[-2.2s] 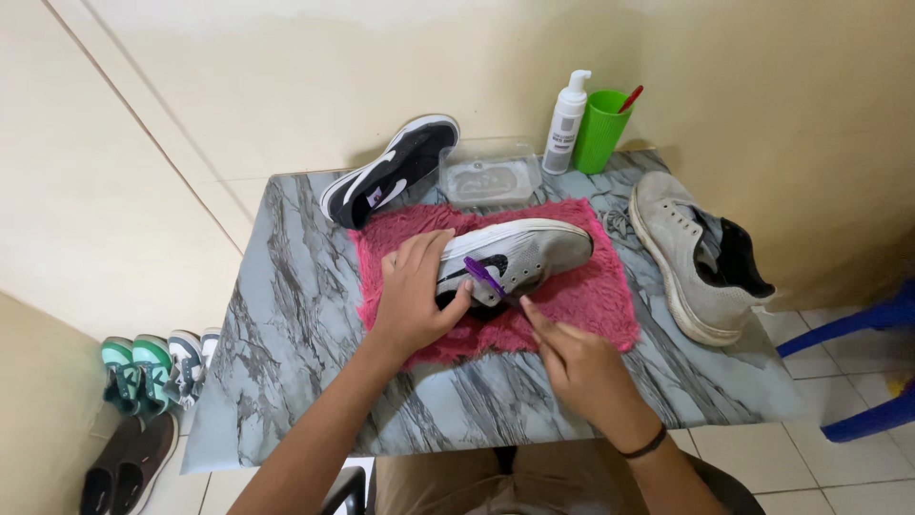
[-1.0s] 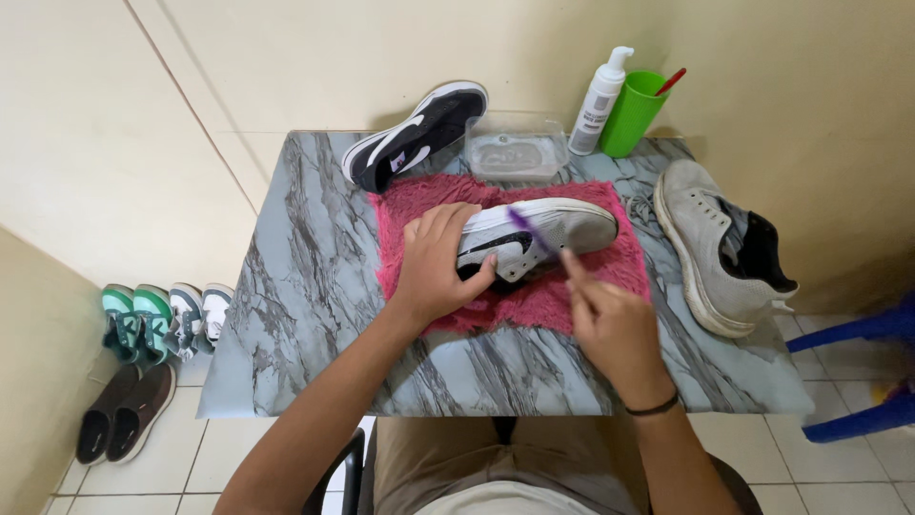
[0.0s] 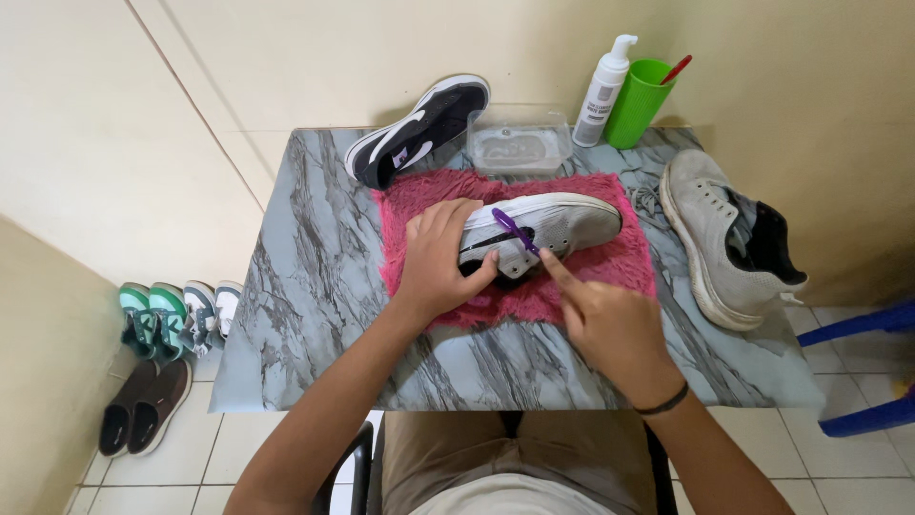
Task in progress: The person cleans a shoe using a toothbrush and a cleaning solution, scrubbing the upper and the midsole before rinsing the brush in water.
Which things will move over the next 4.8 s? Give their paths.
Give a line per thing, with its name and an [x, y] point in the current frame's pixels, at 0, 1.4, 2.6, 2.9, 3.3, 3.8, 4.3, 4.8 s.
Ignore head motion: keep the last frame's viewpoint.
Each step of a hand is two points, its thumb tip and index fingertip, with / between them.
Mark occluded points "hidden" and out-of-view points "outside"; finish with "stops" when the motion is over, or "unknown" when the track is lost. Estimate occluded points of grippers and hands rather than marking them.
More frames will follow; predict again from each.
purple toothbrush: [529, 243] [548, 242] [505, 228] [494, 234] [492, 236] [554, 235] [576, 243] [544, 244]
left hand: [497, 258]/[481, 205] [496, 255]/[480, 206] [490, 255]/[449, 194] [478, 261]/[450, 198] [474, 262]/[450, 200] [478, 259]/[484, 206] [482, 252]/[487, 207] [482, 252]/[488, 208]
right hand: [568, 300]/[541, 256] [584, 298]/[565, 259] [538, 269]/[517, 241] [537, 280]/[511, 248] [535, 282]/[509, 252] [585, 288]/[570, 250] [598, 301]/[586, 262] [573, 302]/[554, 263]

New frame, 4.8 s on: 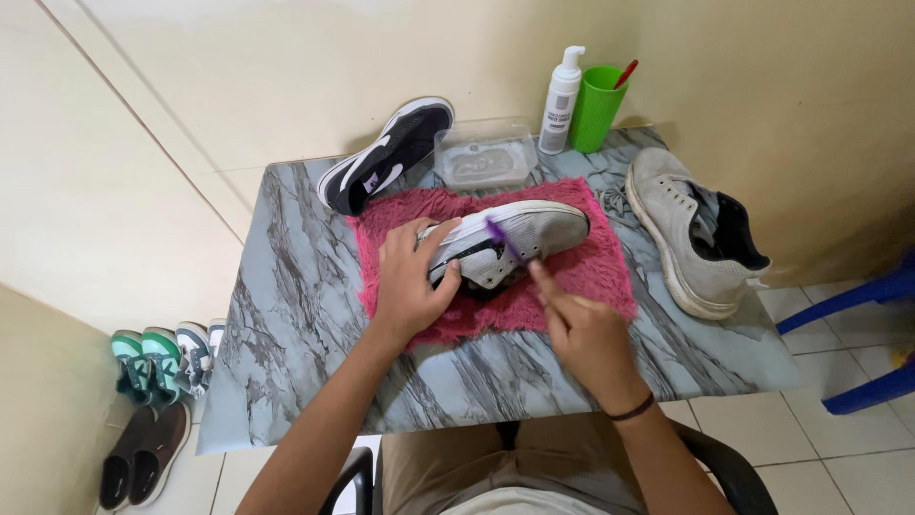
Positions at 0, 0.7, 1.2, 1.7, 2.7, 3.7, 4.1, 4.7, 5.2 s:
purple toothbrush: [516, 252] [514, 267] [530, 239] [506, 249] [495, 247] [560, 211] [549, 241] [536, 151] [520, 157]
left hand: [456, 266]/[458, 222] [457, 266]/[457, 222] [454, 264]/[458, 222] [458, 264]/[458, 222] [458, 269]/[426, 221] [460, 271]/[456, 223] stops
right hand: [550, 306]/[528, 269] [554, 318]/[532, 288] [564, 284]/[544, 252] [548, 291]/[524, 269] [538, 290]/[512, 260] [591, 280]/[567, 237] [581, 286]/[566, 255] [547, 164]/[563, 161] [525, 162]/[533, 166]

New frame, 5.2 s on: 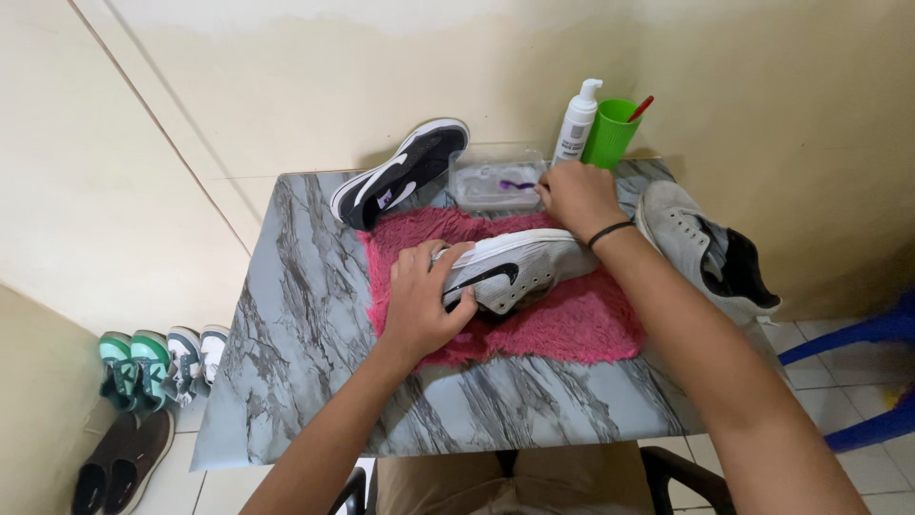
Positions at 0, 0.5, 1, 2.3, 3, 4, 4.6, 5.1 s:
purple toothbrush: [533, 185] [565, 178] [587, 188] [575, 253] [537, 263] [590, 246] [562, 256] [564, 255]
left hand: [471, 294]/[470, 246] [473, 294]/[470, 247] [491, 285]/[478, 245] [498, 286]/[503, 236] [500, 284]/[482, 241] [456, 293]/[483, 265] [460, 316]/[428, 249] [459, 312]/[428, 249]
right hand: [539, 189]/[546, 193] [583, 193]/[581, 183] [614, 209]/[603, 194] [610, 317]/[584, 276] [573, 315]/[552, 277] [622, 306]/[605, 264] [595, 312]/[578, 272] [599, 310]/[581, 269]

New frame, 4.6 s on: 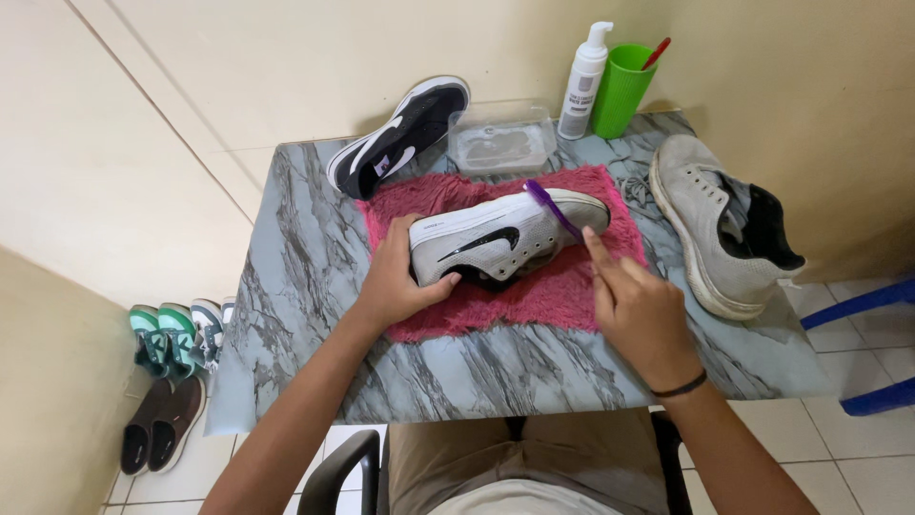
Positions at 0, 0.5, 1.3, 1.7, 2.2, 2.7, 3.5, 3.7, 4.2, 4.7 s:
purple toothbrush: [565, 219] [567, 218] [560, 224] [564, 223] [560, 237] [523, 237] [490, 235] [495, 232] [473, 236] [508, 237]
left hand: [459, 285]/[425, 217] [457, 281]/[425, 216] [435, 243]/[428, 219] [437, 239]/[442, 204] [456, 215]/[465, 206] [454, 239]/[463, 208] [434, 202]/[452, 210] [436, 202]/[455, 216] [427, 203]/[446, 227] [423, 203]/[436, 237]
right hand: [600, 277]/[581, 235] [604, 275]/[585, 232] [593, 279]/[576, 238] [598, 288]/[585, 237] [599, 295]/[581, 249] [567, 297]/[546, 248] [532, 281]/[503, 248] [537, 274]/[510, 243] [521, 279]/[492, 252] [557, 276]/[526, 249]

